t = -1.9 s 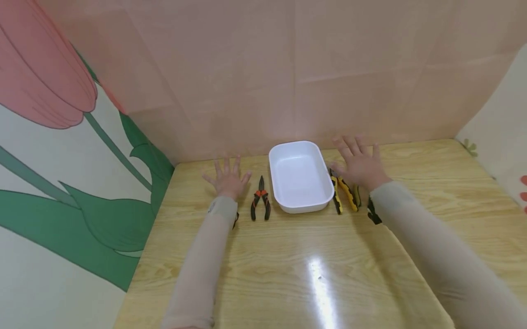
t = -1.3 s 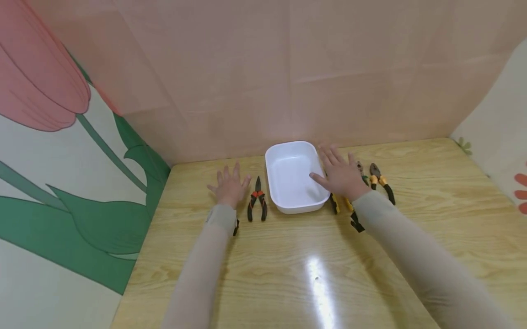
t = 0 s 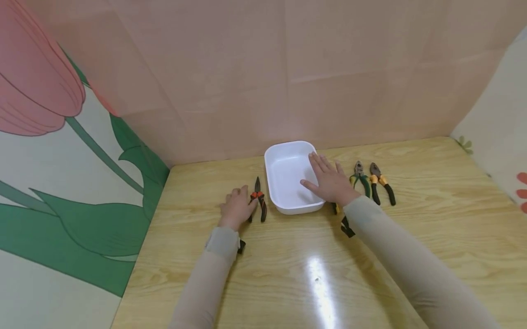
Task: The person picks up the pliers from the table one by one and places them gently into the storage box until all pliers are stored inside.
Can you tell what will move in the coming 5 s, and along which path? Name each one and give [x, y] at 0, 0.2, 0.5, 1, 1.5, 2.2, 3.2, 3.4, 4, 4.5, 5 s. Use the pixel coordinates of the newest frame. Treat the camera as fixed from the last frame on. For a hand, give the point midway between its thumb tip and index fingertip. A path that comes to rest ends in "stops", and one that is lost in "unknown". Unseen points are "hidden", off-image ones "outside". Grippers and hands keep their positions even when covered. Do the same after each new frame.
left hand: [262, 192] [262, 193] [263, 196] [263, 199] [262, 200] [262, 203] [263, 206] [265, 205] [267, 201] stops

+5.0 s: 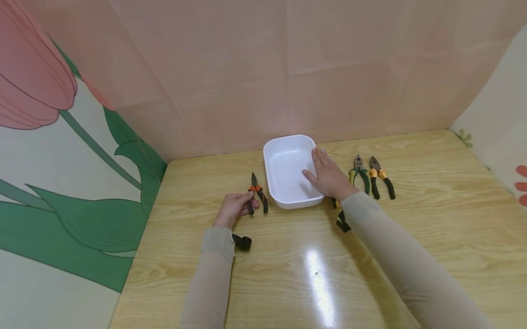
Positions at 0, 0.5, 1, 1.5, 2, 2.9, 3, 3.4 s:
black and orange needle-nose pliers: [256, 191] [255, 188] [255, 187] [254, 185] [255, 179] [272, 170] [274, 169] [278, 169]
left hand: [265, 195] [263, 194] [263, 193] [262, 190] [263, 184] [279, 175] [282, 175] [287, 174]

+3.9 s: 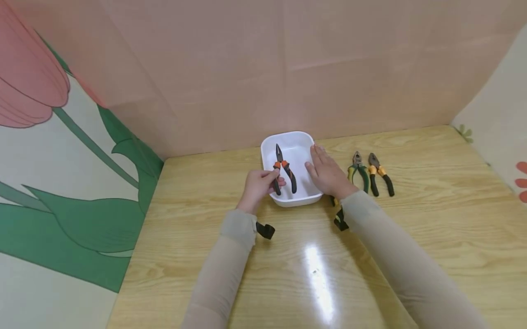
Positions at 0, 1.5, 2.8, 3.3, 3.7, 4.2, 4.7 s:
black and orange needle-nose pliers: [282, 167] [300, 169] [307, 173] stops
left hand: [290, 172] [307, 176] [316, 179] stops

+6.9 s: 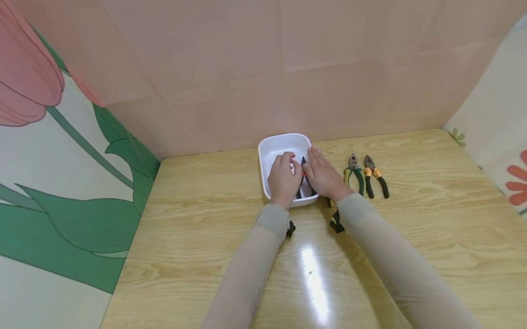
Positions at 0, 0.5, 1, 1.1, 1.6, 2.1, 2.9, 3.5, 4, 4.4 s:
left hand: [305, 158] [292, 159] [285, 162] [284, 163] [279, 163] stops

